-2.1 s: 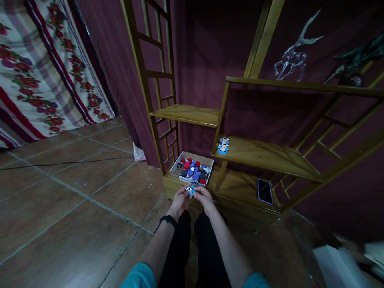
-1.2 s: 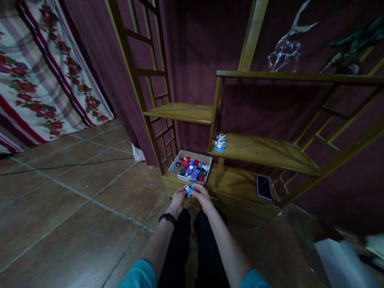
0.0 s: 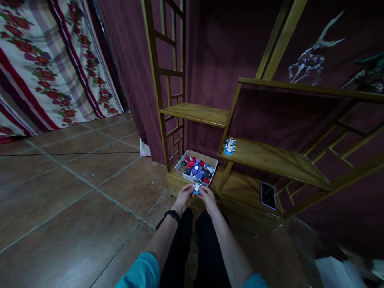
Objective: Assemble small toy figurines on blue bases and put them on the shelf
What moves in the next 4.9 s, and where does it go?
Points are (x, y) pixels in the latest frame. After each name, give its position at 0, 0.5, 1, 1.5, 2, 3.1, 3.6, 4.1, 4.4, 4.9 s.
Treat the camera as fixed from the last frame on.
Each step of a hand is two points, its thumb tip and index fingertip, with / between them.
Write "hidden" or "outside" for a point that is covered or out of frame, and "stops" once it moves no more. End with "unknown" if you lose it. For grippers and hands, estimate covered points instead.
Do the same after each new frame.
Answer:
left hand: (195, 188)/(194, 186) (196, 188)/(195, 187) (196, 189)/(194, 188) (199, 192)/(197, 187) (198, 191)/(197, 186) (198, 192)/(197, 187) (198, 194)/(196, 185) (194, 195)/(197, 183) stops

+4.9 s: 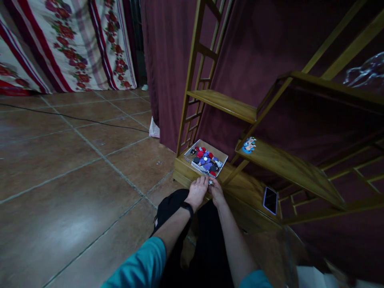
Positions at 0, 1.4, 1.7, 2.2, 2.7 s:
left hand: (204, 185)/(209, 177) (207, 177)/(207, 176) (207, 177)/(207, 177) (208, 177)/(207, 177) (210, 180)/(209, 180)
right hand: (207, 185)/(207, 177) (210, 179)/(209, 176) stops

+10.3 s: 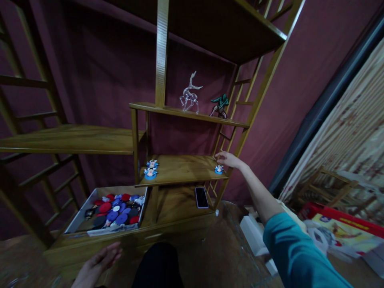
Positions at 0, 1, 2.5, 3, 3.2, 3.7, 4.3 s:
round blue base: hidden hidden (99, 220) (94, 223) (91, 223) (81, 224) (57, 228)
left hand: (120, 253)/(120, 246) (108, 256)/(110, 251) (62, 230)/(62, 225) (63, 228)/(64, 223) (65, 227)/(66, 222) (83, 223)/(82, 223) (62, 229)/(59, 226)
right hand: (218, 163)/(215, 158) (166, 224)/(164, 223) (116, 218)/(111, 219) (99, 224)/(96, 222) (94, 221)/(95, 222) (92, 219)/(87, 228) (104, 218)/(93, 223)

